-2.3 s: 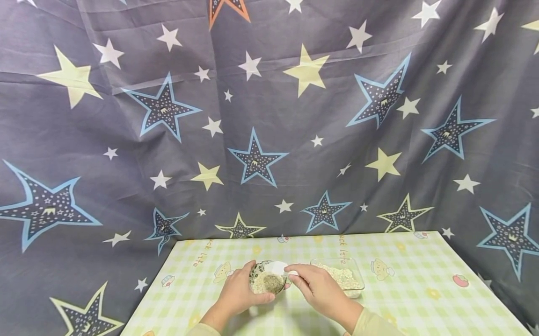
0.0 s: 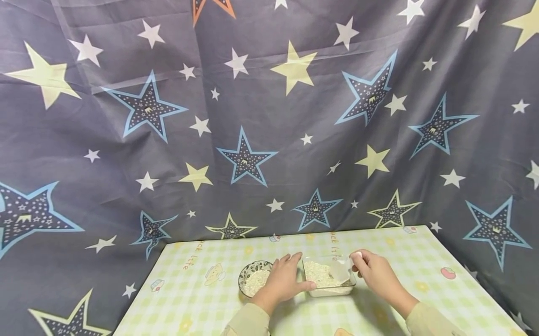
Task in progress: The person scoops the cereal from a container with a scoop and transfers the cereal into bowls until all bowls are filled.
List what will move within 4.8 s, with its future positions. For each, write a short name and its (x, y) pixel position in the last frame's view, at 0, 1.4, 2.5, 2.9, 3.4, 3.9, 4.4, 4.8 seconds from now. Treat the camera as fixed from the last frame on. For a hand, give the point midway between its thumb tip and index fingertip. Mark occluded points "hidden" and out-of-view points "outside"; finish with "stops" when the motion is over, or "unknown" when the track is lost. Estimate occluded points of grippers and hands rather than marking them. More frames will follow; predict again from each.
white plastic scoop: (344, 267) (341, 271) (343, 259) (335, 251) (304, 254) (284, 256) (278, 260) (273, 264)
left hand: (301, 267) (303, 268) (286, 265) (254, 275) (250, 276) stops
right hand: (342, 256) (351, 267) (358, 258) (350, 250) (321, 248) (299, 250) (291, 251) (283, 251)

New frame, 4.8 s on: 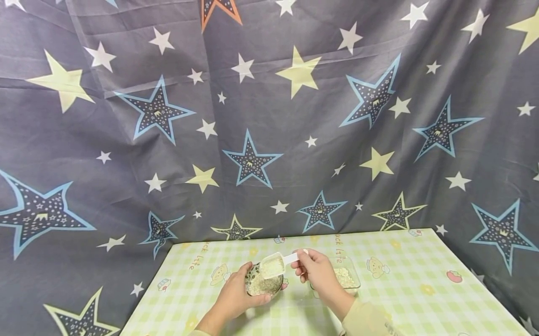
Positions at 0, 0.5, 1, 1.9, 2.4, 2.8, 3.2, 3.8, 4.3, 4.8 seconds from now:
white plastic scoop: (277, 264) (275, 264) (269, 273) (293, 256) (334, 253) (350, 263) (350, 267) (344, 269) stops
left hand: (255, 277) (255, 277) (254, 277) (254, 277) (260, 276) (295, 272) (309, 272) stops
right hand: (288, 252) (278, 257) (269, 277) (305, 247) (346, 248) (360, 253) (353, 256) (350, 258) (351, 259) (352, 262)

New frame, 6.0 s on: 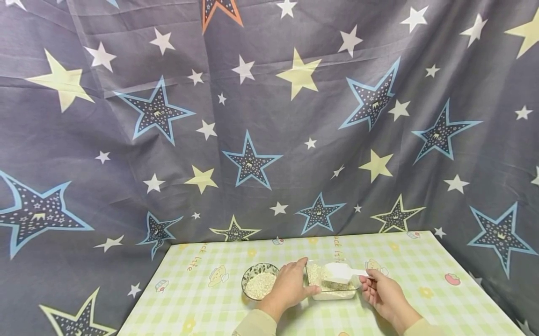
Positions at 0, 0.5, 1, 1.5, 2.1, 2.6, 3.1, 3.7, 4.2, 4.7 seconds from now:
white plastic scoop: (343, 273) (344, 266) (345, 260) (314, 256) (286, 261) (281, 264) (275, 267) (267, 272) stops
left hand: (306, 271) (305, 271) (267, 268) (251, 278) stops
right hand: (355, 271) (360, 269) (359, 260) (329, 252) (299, 254) (294, 255) (280, 258) (268, 276) stops

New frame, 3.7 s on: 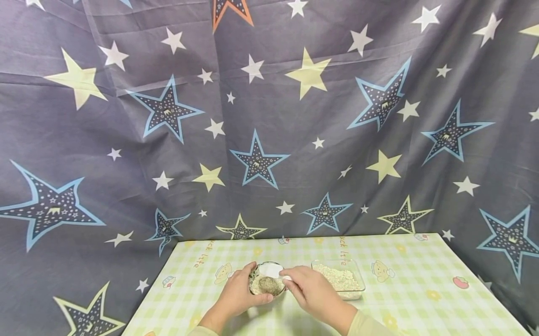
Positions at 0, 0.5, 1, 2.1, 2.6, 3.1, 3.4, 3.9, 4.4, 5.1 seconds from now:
white plastic scoop: (274, 271) (273, 272) (274, 271) (314, 258) (350, 258) (356, 265) (358, 271) (353, 275) (348, 277) (347, 278)
left hand: (258, 277) (258, 276) (258, 277) (263, 273) (288, 271) (316, 276) (318, 277) (312, 272) stops
right hand: (275, 275) (273, 279) (276, 276) (317, 258) (351, 256) (357, 260) (357, 261) (355, 263) (356, 267) (357, 272)

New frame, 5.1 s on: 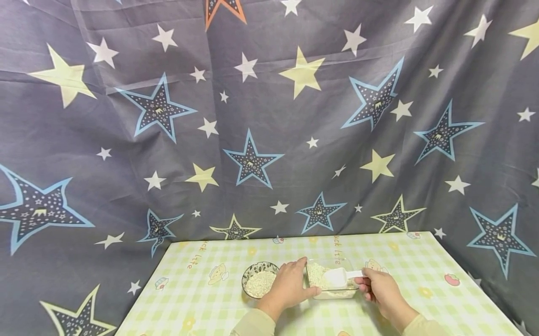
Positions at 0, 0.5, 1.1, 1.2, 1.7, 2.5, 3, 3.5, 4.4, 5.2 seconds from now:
white plastic scoop: (341, 277) (345, 265) (338, 258) (331, 258) (299, 258) (276, 271) (268, 277) (268, 279) (268, 279) (272, 273)
left hand: (305, 271) (305, 271) (269, 267) (260, 269) (253, 276) stops
right hand: (350, 271) (361, 266) (353, 259) (347, 257) (314, 254) (278, 265) (270, 282) (269, 285) (269, 285) (274, 279)

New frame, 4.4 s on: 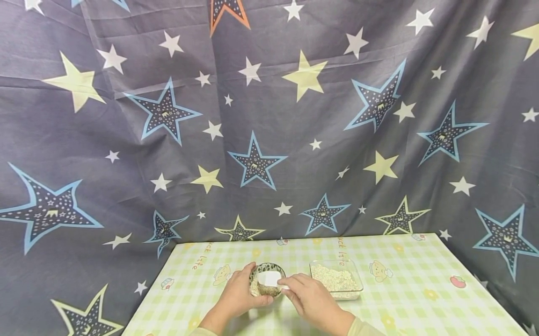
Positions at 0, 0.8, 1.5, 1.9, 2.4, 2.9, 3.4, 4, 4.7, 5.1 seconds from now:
white plastic scoop: (272, 279) (276, 274) (329, 252) (355, 258) (342, 271) (339, 273) (339, 276) (337, 274) (352, 263) (346, 260)
left hand: (257, 278) (257, 278) (272, 269) (304, 271) (311, 275) (309, 273) (309, 273) (309, 274) (302, 271) (278, 269)
right hand: (273, 285) (278, 280) (332, 250) (357, 252) (350, 260) (349, 264) (348, 270) (348, 272) (367, 267) (363, 262)

